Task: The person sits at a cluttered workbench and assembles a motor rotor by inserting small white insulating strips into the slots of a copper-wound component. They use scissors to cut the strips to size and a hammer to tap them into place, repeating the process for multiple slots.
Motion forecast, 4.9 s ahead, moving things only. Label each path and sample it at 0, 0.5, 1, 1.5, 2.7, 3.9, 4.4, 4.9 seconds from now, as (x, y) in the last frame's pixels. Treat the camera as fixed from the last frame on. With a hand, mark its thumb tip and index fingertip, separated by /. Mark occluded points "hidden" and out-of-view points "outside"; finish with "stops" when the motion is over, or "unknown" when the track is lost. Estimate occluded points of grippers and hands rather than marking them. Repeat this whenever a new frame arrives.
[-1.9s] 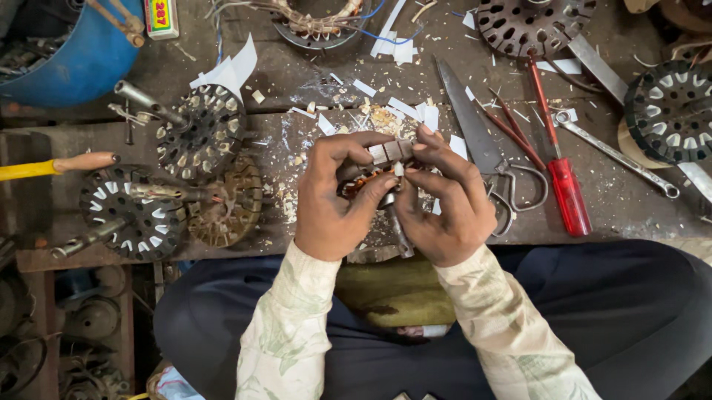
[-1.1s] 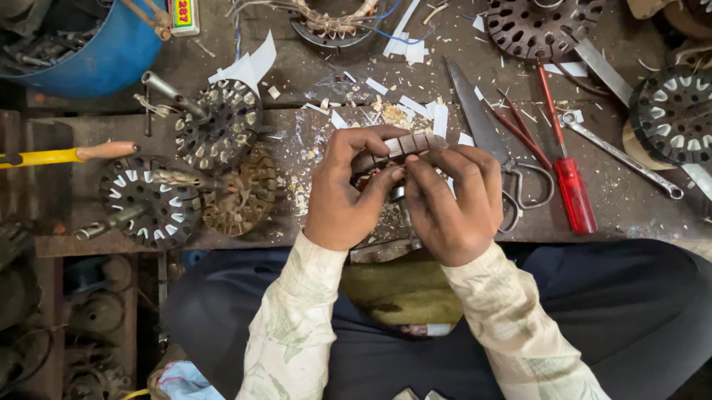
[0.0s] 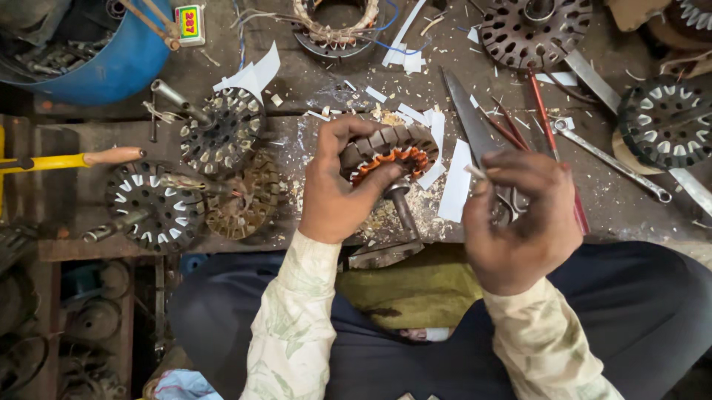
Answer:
small folded white insulation piece: (475, 172) (420, 120) (423, 121) (447, 118) (424, 175) (411, 179) (412, 176) (414, 173)
left hand: (395, 168)/(364, 128) (401, 178)/(380, 139) (407, 172)/(384, 140) (405, 163)/(379, 123) (389, 151)/(370, 109) (392, 188)/(397, 176) (393, 192)/(399, 179) (393, 194)/(404, 178)
right hand: (482, 180)/(494, 173) (431, 127)/(437, 123) (433, 127)/(438, 124) (454, 127)/(460, 125) (432, 187)/(435, 169) (415, 192)/(417, 180) (420, 181)/(423, 176) (427, 186)/(419, 170)

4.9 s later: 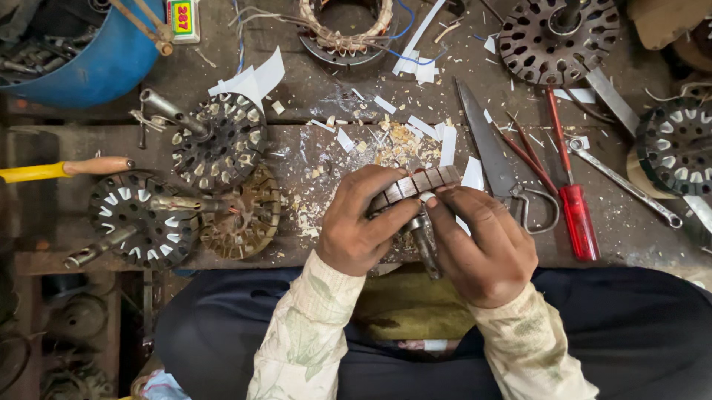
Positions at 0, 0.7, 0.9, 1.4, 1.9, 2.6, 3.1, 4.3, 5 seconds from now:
large metal scissors: (504, 186) (504, 186) (504, 186) (504, 186) (504, 186) (504, 186) (504, 186) (499, 149) (544, 146)
small folded white insulation piece: (427, 197) (432, 197) (434, 193) (435, 190) (426, 187) (413, 186) (408, 199) hidden hidden
left hand: (399, 212)/(415, 200) (408, 212)/(422, 197) (409, 211)/(424, 197) (417, 202)/(407, 192) (408, 200)/(411, 153) (410, 195)/(402, 154) (406, 195)/(400, 166) (430, 219)/(407, 181) (435, 207)/(409, 168)
right hand: (440, 210)/(434, 195) (443, 220)/(433, 198) (443, 213)/(438, 196) (453, 213)/(437, 192) (451, 212)/(432, 188) (427, 195)/(436, 155) (420, 201)/(434, 167) (502, 151)/(531, 132) (523, 155)/(552, 121)

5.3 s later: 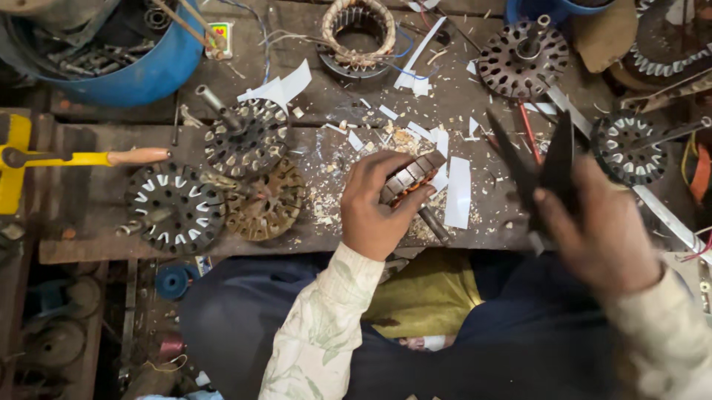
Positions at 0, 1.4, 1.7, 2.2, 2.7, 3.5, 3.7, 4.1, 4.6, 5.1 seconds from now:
large metal scissors: (545, 189) (488, 213) (478, 207) (486, 212) (473, 194) (578, 211) (539, 172) (487, 146) (502, 165) (502, 165)
left hand: (427, 191)/(405, 158) (425, 190)/(418, 155) (417, 182)/(406, 153) (416, 181)/(402, 144) (420, 188)/(415, 148) (399, 162)/(375, 128) (386, 167)/(363, 138) (397, 182)/(385, 151) (405, 184)/(387, 158) (406, 186)/(388, 164)
right hand: (541, 197)/(549, 172) (498, 229)/(503, 200) (489, 229)/(493, 201) (491, 206)/(504, 186) (478, 198)/(479, 170) (590, 218)/(609, 172) (538, 147)/(564, 102) (490, 127)/(511, 93) (416, 191)/(425, 172) (414, 192)/(419, 175)

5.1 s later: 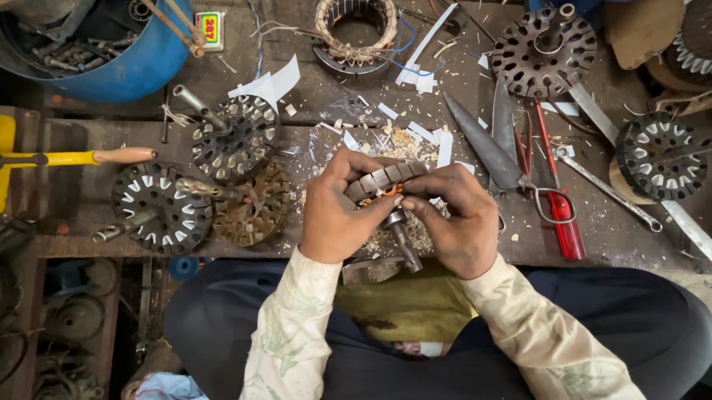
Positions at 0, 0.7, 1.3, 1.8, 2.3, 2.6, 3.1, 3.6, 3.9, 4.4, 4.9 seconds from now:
large metal scissors: (510, 174) (510, 174) (510, 174) (510, 174) (511, 172) (511, 173) (612, 171) (588, 250) (465, 302) (544, 288) (508, 291)
long white insulation paper strip: (465, 168) (465, 168) (465, 168) (465, 168) (465, 168) (465, 168) (453, 180) (482, 174) (496, 165) (526, 209) (526, 209)
short white insulation paper piece: (436, 194) (436, 194) (436, 194) (436, 194) (436, 194) (436, 194) (436, 194) hidden hidden hidden (448, 211)
left hand: (398, 196)/(378, 172) (403, 197)/(380, 173) (385, 189)/(378, 172) (375, 175)/(375, 164) (375, 143)/(372, 129) (352, 151)/(344, 130) (444, 235)/(460, 212) (432, 206)/(421, 181) (432, 196)/(420, 168) (471, 210)/(475, 180) (454, 260)/(438, 237)
right hand: (406, 203)/(412, 186) (416, 201)/(415, 188) (417, 200)/(407, 185) (414, 196)/(400, 172) (516, 210)/(549, 165) (527, 204)/(551, 162) (620, 210)/(638, 186) (607, 305)/(542, 307) (476, 319)/(440, 287) (521, 335)/(504, 274) (491, 336)/(477, 276)

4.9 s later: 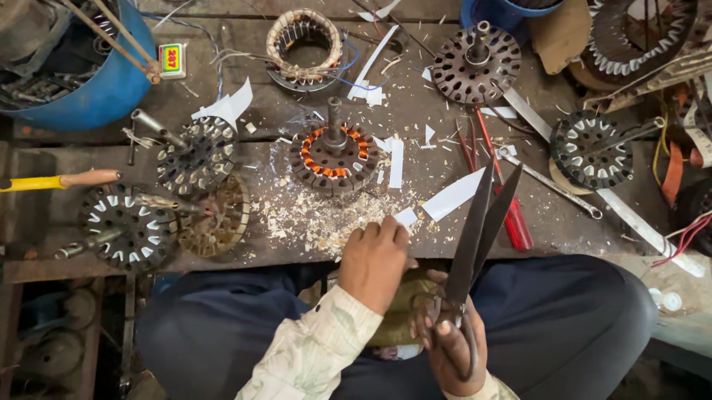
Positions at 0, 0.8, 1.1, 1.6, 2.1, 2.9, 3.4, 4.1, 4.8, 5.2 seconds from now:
large metal scissors: (459, 283) (451, 287) (450, 288) (451, 288) (418, 289) (415, 288) stops
short white insulation paper piece: (405, 218) (408, 244) (408, 244) (408, 216) (403, 212) (397, 215) (397, 215) (405, 211) (399, 218) (398, 216)
left hand: (413, 262)/(397, 242) (388, 247)/(391, 238) (392, 243)/(392, 234) (407, 227)/(408, 205) (397, 219)/(392, 198) (393, 221)/(387, 197) (393, 219)/(386, 192) (391, 220)/(387, 200) (390, 222)/(391, 211) (389, 222)/(389, 210)
right hand: (445, 325)/(434, 274) (436, 317)/(427, 272) (438, 315)/(426, 272) (442, 316)/(426, 272) (413, 337)/(399, 286) (400, 335)/(399, 288) (398, 327)/(399, 287) (397, 331)/(399, 285) stops

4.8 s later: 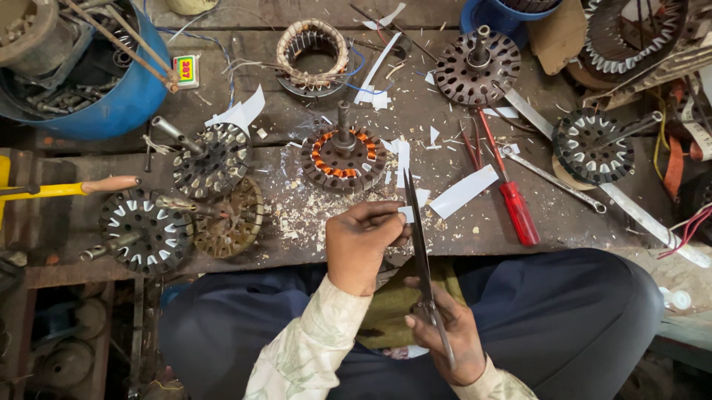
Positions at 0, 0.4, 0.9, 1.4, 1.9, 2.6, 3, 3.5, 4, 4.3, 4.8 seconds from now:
large metal scissors: (424, 276) (423, 276) (422, 276) (455, 168) (440, 175) stops
short white insulation paper piece: (406, 213) (405, 211) (400, 209) (413, 217) (425, 225) (426, 230) (427, 240) (443, 234) (432, 231) stops
left hand: (397, 217)/(398, 207) (397, 217)/(396, 206) (393, 215)/(393, 201) (417, 222)/(416, 215) (418, 227)/(420, 218) (419, 232)/(424, 226) (416, 235)/(416, 230) (430, 237)/(430, 229) (424, 236)/(428, 226) stops
right hand: (407, 325)/(406, 282) (407, 330)/(407, 284) (407, 325)/(407, 284) (453, 198)/(481, 173) (435, 237)/(435, 220) (436, 244)/(437, 228) (437, 245)/(442, 232) (449, 240)/(457, 232) (442, 242)/(445, 230) (440, 243)/(441, 227) (438, 241)/(440, 226)

